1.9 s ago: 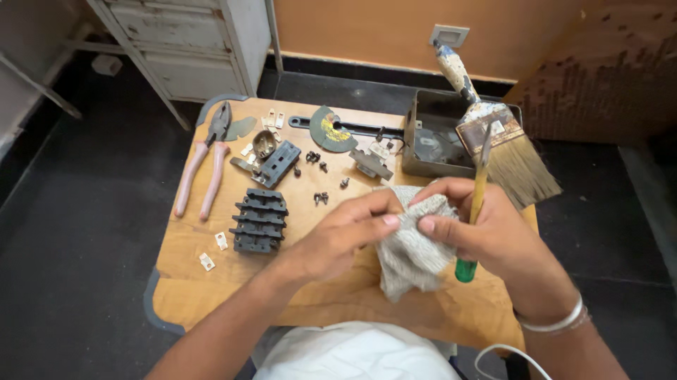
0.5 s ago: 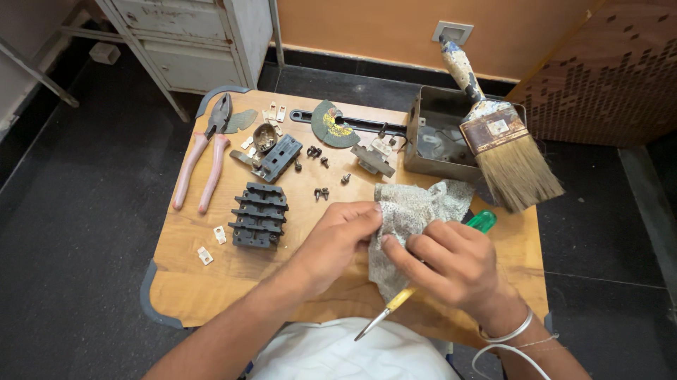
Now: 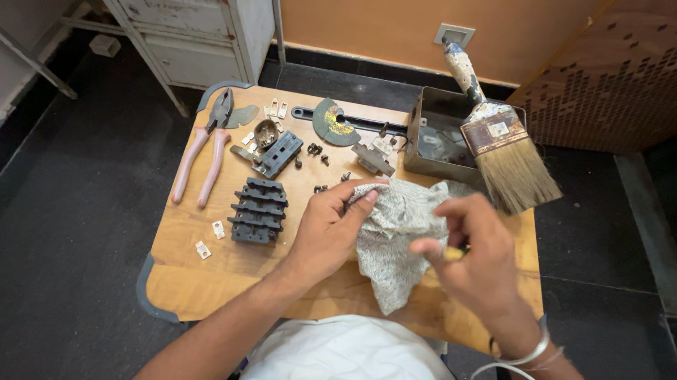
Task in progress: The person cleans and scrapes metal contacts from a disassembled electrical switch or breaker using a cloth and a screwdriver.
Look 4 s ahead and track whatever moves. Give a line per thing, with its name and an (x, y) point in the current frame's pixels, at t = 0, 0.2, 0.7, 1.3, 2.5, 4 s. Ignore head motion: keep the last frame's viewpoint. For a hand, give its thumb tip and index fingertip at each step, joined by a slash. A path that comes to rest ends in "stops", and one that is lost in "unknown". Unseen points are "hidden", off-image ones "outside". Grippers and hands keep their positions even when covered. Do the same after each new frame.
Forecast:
grey speckled cloth: (397, 234) (396, 230) (397, 243) (410, 203) (422, 204) (403, 249)
green-handled screwdriver: (453, 253) (433, 229) (405, 229) hidden (414, 244) hidden
left hand: (376, 198)/(388, 187) (376, 203)/(386, 186) (369, 235)/(395, 203) (419, 261)/(416, 213) (408, 224)/(413, 208) (374, 213)/(390, 242)
right hand: (403, 256)/(427, 222) (428, 241)/(440, 231) (411, 235)/(419, 185) (411, 225)/(398, 223) (409, 252)/(407, 209) (407, 237)/(400, 229)

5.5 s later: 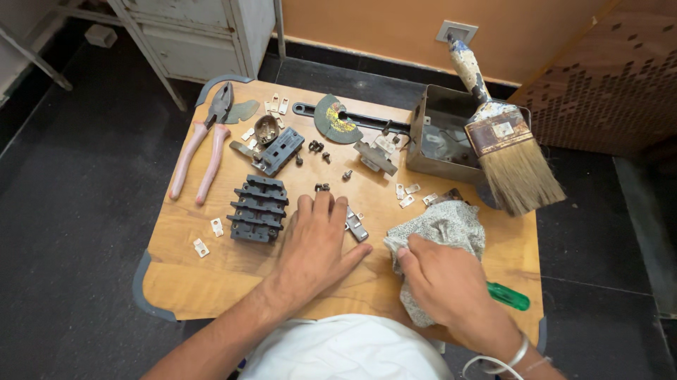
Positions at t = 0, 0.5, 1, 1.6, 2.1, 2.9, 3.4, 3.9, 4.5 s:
grey speckled cloth: (442, 230) (442, 234) (443, 236) (438, 231) (434, 233) (436, 231) (435, 227) (435, 225) (423, 237)
green-handled screwdriver: (497, 292) (484, 292) (476, 299) (479, 295) (473, 307) (474, 304) (468, 294) (472, 289) hidden
left hand: (366, 249)/(339, 202) (356, 261)/(358, 220) (358, 251)/(349, 229) (362, 243)/(355, 235) (361, 242)/(356, 237) (361, 241)/(356, 237) (360, 241)/(357, 238) (360, 239)/(357, 236) (366, 243)/(357, 219)
right hand: (404, 249)/(414, 259) (391, 250)/(403, 255) (392, 252)/(394, 230) (391, 267)/(380, 232) (387, 257)/(385, 231) (386, 250)/(384, 234) (383, 245)/(382, 235) (382, 242)/(382, 236) (423, 258)/(412, 233)

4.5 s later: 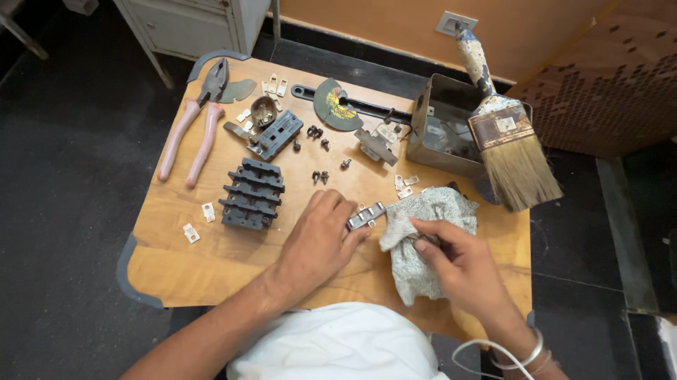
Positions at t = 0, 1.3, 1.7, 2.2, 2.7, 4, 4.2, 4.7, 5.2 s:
grey speckled cloth: (421, 227) (433, 260) (424, 261) (429, 224) (443, 223) (440, 220) (438, 221) stops
green-handled screwdriver: hidden hidden hidden (473, 268) (479, 284) (467, 283) (459, 279) (456, 279) (453, 289)
left hand: (365, 231)/(356, 207) (437, 268)/(431, 247) (424, 251)/(421, 234) (410, 267)/(399, 233) (361, 243)/(352, 213) (357, 231)/(352, 224) stops
right hand: (420, 248)/(410, 223) (438, 278)/(431, 249) (440, 275)/(462, 223) (413, 258)/(415, 237) (403, 249)/(391, 223) (382, 224)/(375, 216) (376, 224)/(370, 217) stops

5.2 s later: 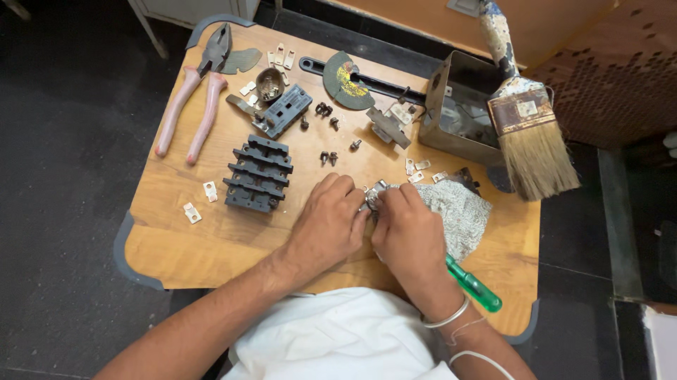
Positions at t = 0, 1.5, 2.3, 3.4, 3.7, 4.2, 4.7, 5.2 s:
grey speckled cloth: (455, 213) (461, 203) (461, 209) (446, 216) (449, 215) (450, 220) (453, 205) (433, 228)
green-handled screwdriver: (465, 279) (484, 261) (479, 265) (463, 274) (476, 265) (462, 286) (496, 251) hidden
left hand: (365, 215)/(360, 209) (367, 214)/(361, 208) (368, 216)/(363, 209) (360, 219)/(361, 189) (362, 222)/(364, 192) (363, 221)/(359, 205) (364, 217)/(357, 206) (369, 198)/(360, 198)
right hand: (385, 207)/(384, 204) (401, 200)/(402, 197) (401, 211)/(401, 207) (379, 213)/(381, 209) (380, 220)/(379, 215) (375, 215)/(381, 214) (391, 224)/(396, 219) (444, 213)/(448, 211)

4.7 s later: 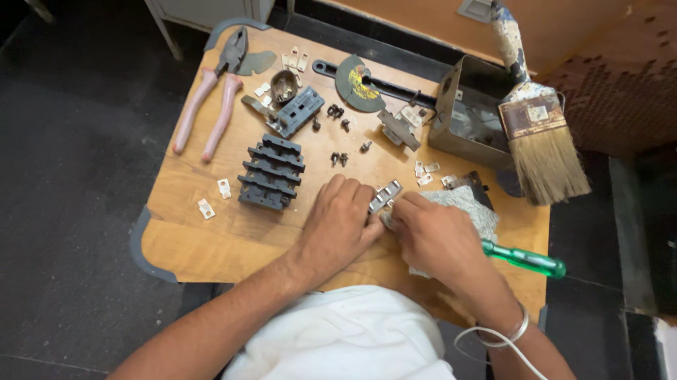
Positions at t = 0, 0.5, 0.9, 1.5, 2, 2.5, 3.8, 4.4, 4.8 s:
grey speckled cloth: (461, 207) (440, 229) (438, 223) (438, 216) (464, 221) (462, 218) (417, 210) (422, 242) (468, 221)
green-handled screwdriver: (502, 253) hidden hidden hidden (475, 274) (475, 264) (499, 281) (490, 288) (487, 261)
small switch bar with metal contacts: (385, 195) (385, 193) (397, 189) (405, 196) (402, 177) (394, 180) (396, 194) (398, 188) (399, 182)
left hand: (372, 217)/(367, 206) (378, 198)/(369, 198) (384, 190)/(383, 200) (398, 197)/(400, 200) (381, 155)/(419, 154) (370, 157)/(412, 159) (378, 196)/(414, 161) (381, 207)/(416, 167) (384, 167)/(413, 168)
right hand: (399, 224)/(404, 220) (452, 214)/(456, 213) (445, 202)/(450, 195) (426, 198)/(432, 184) (396, 209)/(400, 194) (384, 209)/(385, 198) (416, 201)/(422, 186) (396, 226)/(393, 204) (394, 210)/(399, 196)

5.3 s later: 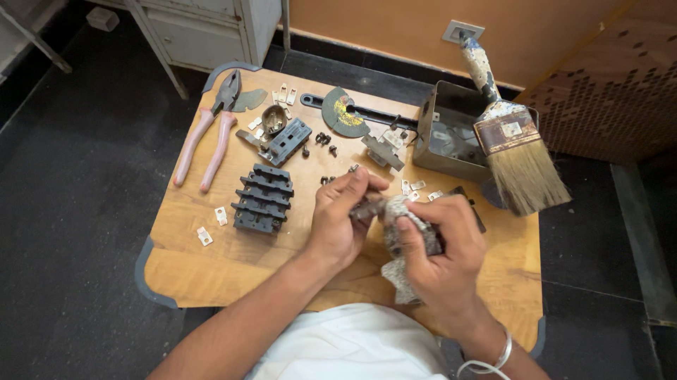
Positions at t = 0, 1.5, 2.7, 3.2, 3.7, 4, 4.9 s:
grey speckled cloth: (402, 237) (413, 257) (399, 245) (419, 234) (407, 242) (420, 235) (407, 259)
green-handled screwdriver: hidden (425, 310) (488, 282) (537, 264) (503, 257) (524, 264) (440, 299)
small switch bar with metal contacts: (368, 208) (389, 225) (382, 213) (384, 209) (379, 219) (381, 221) (376, 219)
left hand: (358, 174)/(379, 186) (403, 251)/(382, 178) (386, 219)/(385, 199) (371, 221)/(379, 202) (383, 226)/(380, 210) (382, 229)/(379, 214) (389, 226)/(378, 211)
right hand: (401, 217)/(412, 206) (411, 215)/(405, 205) (408, 202)/(421, 206) (429, 193)/(443, 202) (394, 205)/(412, 206) (426, 190)/(446, 191) (396, 204)/(399, 216)

